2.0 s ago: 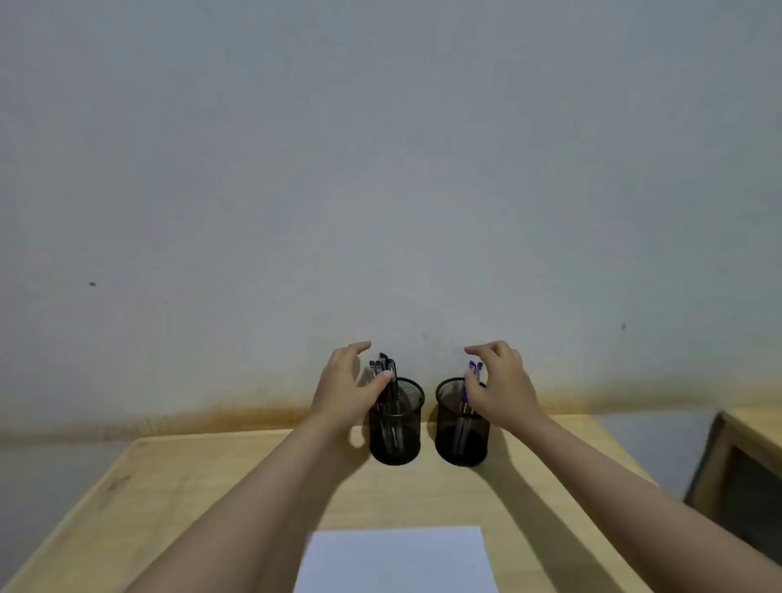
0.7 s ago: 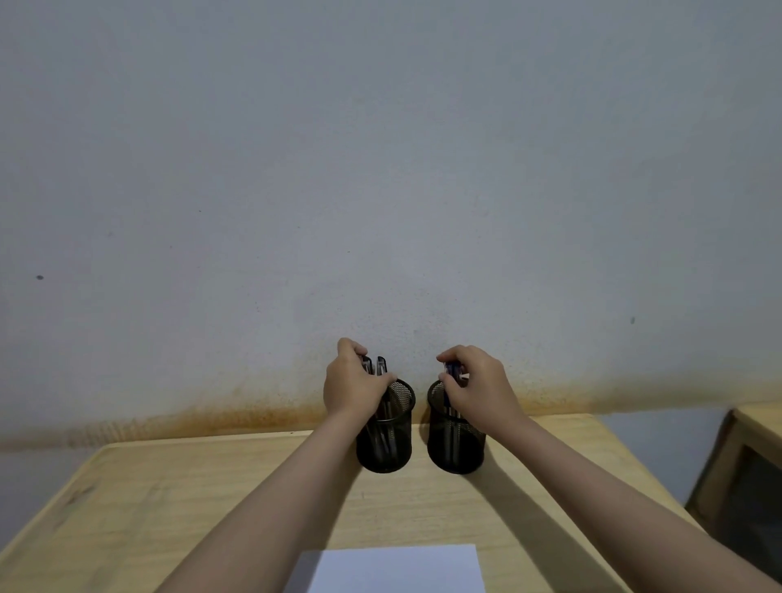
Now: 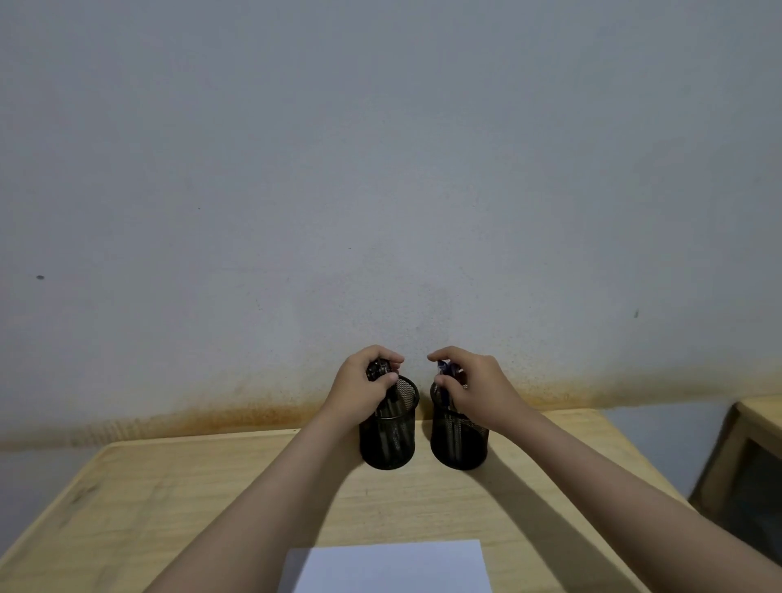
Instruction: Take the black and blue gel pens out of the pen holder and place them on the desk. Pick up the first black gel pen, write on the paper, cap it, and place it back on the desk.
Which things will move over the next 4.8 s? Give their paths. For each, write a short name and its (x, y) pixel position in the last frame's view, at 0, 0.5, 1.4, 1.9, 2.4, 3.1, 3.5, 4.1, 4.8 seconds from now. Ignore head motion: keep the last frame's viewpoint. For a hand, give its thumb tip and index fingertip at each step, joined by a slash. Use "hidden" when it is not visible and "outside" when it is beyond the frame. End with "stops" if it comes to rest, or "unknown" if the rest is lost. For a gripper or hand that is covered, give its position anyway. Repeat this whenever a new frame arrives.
bunch of black gel pens: (387, 399) (365, 342) (324, 490) (337, 492) (333, 502) stops
pair of blue gel pens: (453, 406) (460, 339) (441, 485) (433, 497) (452, 525) stops
black gel pen: hidden hidden (331, 523) (322, 531) (314, 547) (314, 533) (368, 552) outside outside
black gel pen: hidden hidden (317, 546) (317, 545) outside stops
left hand: (395, 374)/(404, 361) (349, 315)/(360, 296) (294, 468)/(292, 467) (297, 474)/(288, 458) outside/(307, 562) outside/(254, 532) (297, 561)/(308, 555) outside/(312, 583) (226, 582)/(233, 562)
right hand: (439, 374)/(429, 357) (474, 304)/(471, 278) (472, 453)/(482, 450) (470, 464)/(483, 454) (382, 494)/(380, 488) (351, 534)/(354, 538) (373, 545)/(370, 543) outside (376, 559)/(366, 578)

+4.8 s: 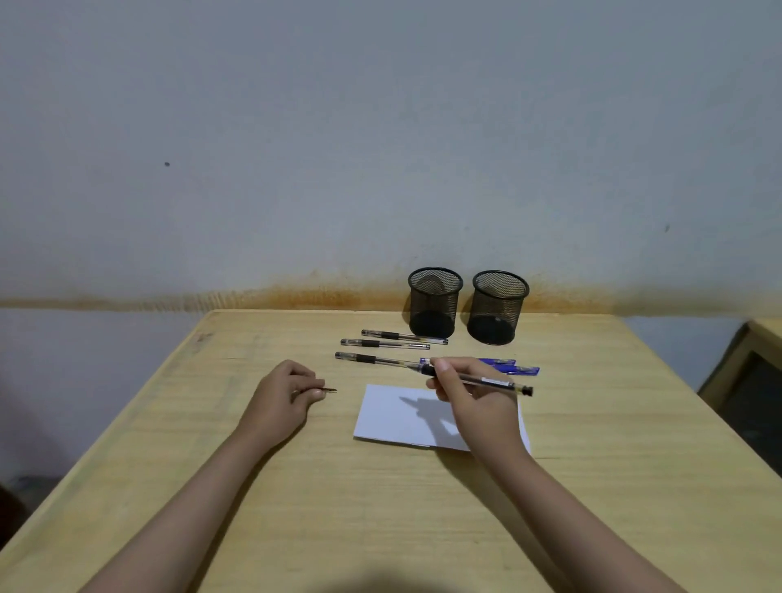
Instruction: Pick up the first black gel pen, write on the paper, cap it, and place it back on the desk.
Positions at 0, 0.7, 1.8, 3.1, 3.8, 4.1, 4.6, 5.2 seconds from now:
black gel pen: (470, 379) (459, 377) (422, 381) (424, 379) (425, 376) (407, 378) (399, 381) (379, 387)
clear pen cap with black clip: (320, 389) (317, 387) (317, 387) (317, 387) (319, 386) (321, 389) (336, 388) hidden
left hand: (320, 390)/(323, 381) (384, 437)/(381, 402) (383, 444)/(378, 402) (383, 444)/(379, 403) (322, 393)/(321, 375) (323, 396)/(327, 389) (338, 397)/(339, 386) (333, 398)/(342, 387)
right hand: (438, 360)/(432, 365) (422, 370)/(423, 366) (392, 380)/(403, 388) (395, 383)/(404, 388) (388, 370)/(394, 376) (380, 372)/(380, 374) (371, 381)/(374, 382) (353, 392)/(357, 388)

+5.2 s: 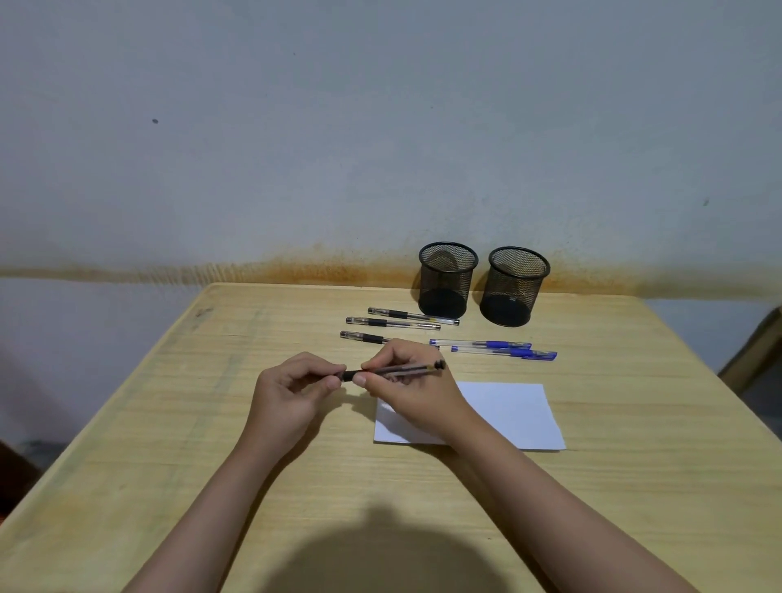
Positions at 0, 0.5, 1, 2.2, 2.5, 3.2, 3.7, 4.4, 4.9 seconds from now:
black gel pen: (386, 372) (451, 403) outside hidden hidden hidden hidden hidden hidden
black gel pen: (380, 339) (380, 339) (380, 339) (380, 339) (380, 339) (385, 344) (396, 356) (454, 351) (506, 329)
clear pen cap with black clip: hidden hidden hidden hidden hidden hidden hidden (379, 356) (312, 371)
left hand: (337, 382)/(347, 370) (422, 398)/(429, 372) outside (554, 419)/(558, 385) (379, 389)/(372, 362) (342, 395)/(333, 370) (354, 366)/(364, 350) (374, 357)/(387, 355) (307, 362)/(312, 357)
right hand: (359, 377)/(363, 372) (464, 409)/(454, 404) outside (613, 428)/(610, 414) (461, 364)/(458, 356) (405, 341)/(393, 340) (420, 352)/(419, 341) (426, 349)/(427, 343) (473, 322)/(471, 335)

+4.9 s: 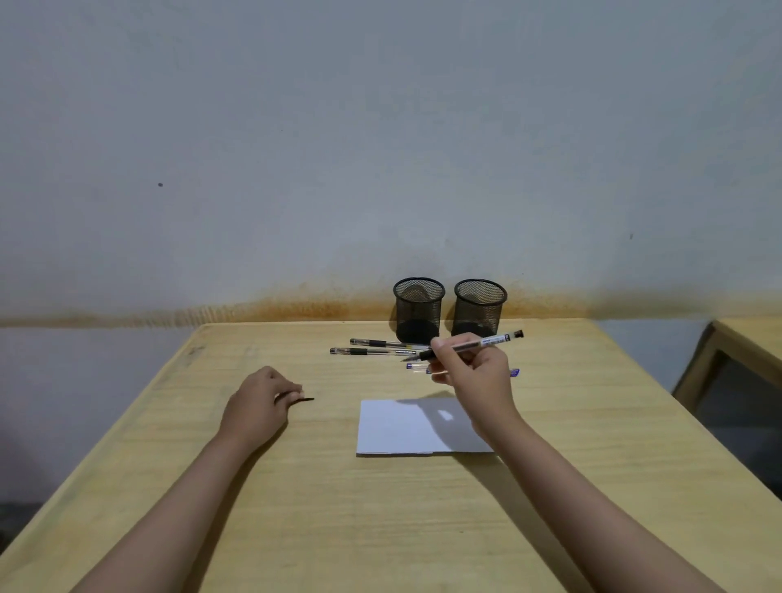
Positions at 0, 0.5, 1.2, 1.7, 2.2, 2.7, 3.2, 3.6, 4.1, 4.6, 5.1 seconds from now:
black gel pen: (464, 346) (433, 356) (407, 377) (399, 378) (401, 378) (403, 376) (411, 375) (390, 381) (385, 376) (364, 388) (345, 411)
clear pen cap with black clip: (299, 399) (295, 395) (295, 395) (295, 395) (295, 395) (295, 395) (295, 395) (299, 400) (320, 400) (319, 402) hidden
left hand: (294, 390)/(299, 386) (363, 424)/(355, 384) (359, 442)/(361, 410) (361, 447)/(365, 409) (361, 447)/(365, 409) (362, 446)/(364, 408) (351, 426)/(350, 398) (294, 406)/(301, 391) (312, 407)/(318, 396) (319, 413)/(325, 400) (308, 408)/(316, 396)
right hand: (436, 342)/(435, 352) (400, 358)/(405, 358) (379, 382)/(388, 387) (373, 390)/(383, 393) (376, 388)/(384, 392) (380, 388)/(389, 390) (377, 378)/(392, 382) (358, 379)/(366, 385) (364, 373)/(371, 384) (341, 390)/(352, 399) (333, 396)/(328, 403)

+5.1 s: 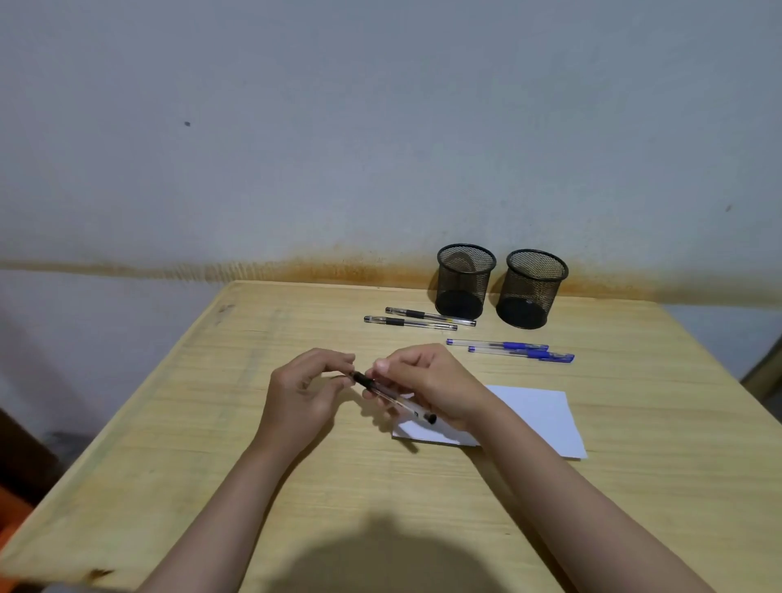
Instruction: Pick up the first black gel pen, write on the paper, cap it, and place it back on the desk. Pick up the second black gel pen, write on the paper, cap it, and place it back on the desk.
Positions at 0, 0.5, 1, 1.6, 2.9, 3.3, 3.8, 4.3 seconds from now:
black gel pen: (391, 395) (330, 412) (321, 410) stops
black gel pen: (411, 323) (411, 323) (411, 323) (404, 320) (448, 373) (509, 375) (493, 376) (490, 370)
clear pen cap with black clip: hidden hidden hidden hidden (375, 361) (283, 361) (285, 378) (288, 378)
left hand: (343, 380)/(353, 369) (295, 394)/(284, 357) (289, 399)/(285, 360) (289, 398)/(288, 362) (370, 363)/(379, 357) (269, 362)/(278, 359) (276, 383)/(282, 369) (407, 422)/(404, 389)
right hand: (373, 372)/(366, 378) (325, 388)/(330, 380) (330, 360)/(345, 356) (401, 316)/(401, 315) (410, 365)/(406, 359) (459, 360)/(457, 362) (442, 373)/(447, 360) (451, 365)/(452, 373)

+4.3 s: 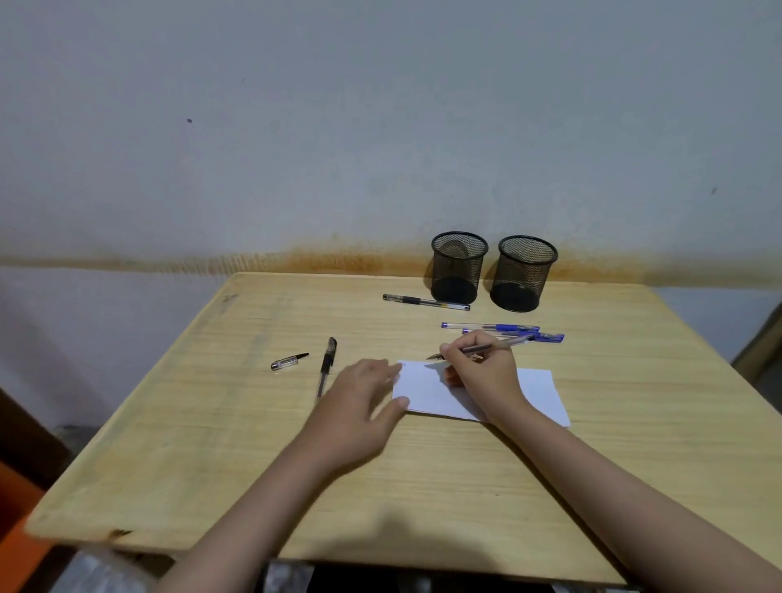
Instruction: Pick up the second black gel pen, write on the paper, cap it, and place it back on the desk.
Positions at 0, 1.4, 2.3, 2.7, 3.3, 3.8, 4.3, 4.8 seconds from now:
black gel pen: (480, 347) (455, 338) (458, 336) (461, 337) (470, 334) (456, 335) (440, 326) (446, 339)
clear pen cap with black clip: (290, 361) (290, 361) (290, 361) (290, 361) (290, 361) (295, 361) (368, 328) (382, 340)
left hand: (403, 397)/(400, 368) (408, 397)/(406, 361) (407, 395)/(406, 360) (407, 395)/(404, 359) (390, 372)/(389, 351) (298, 365)/(300, 358) (366, 338)/(371, 324) (385, 341)/(399, 333)
right hand: (444, 345)/(445, 352) (424, 346)/(437, 352) (430, 348)/(440, 349) (432, 347)/(442, 349) (431, 329)/(441, 337) (421, 327)/(430, 342) (418, 322)/(422, 328) (413, 344)/(421, 342)

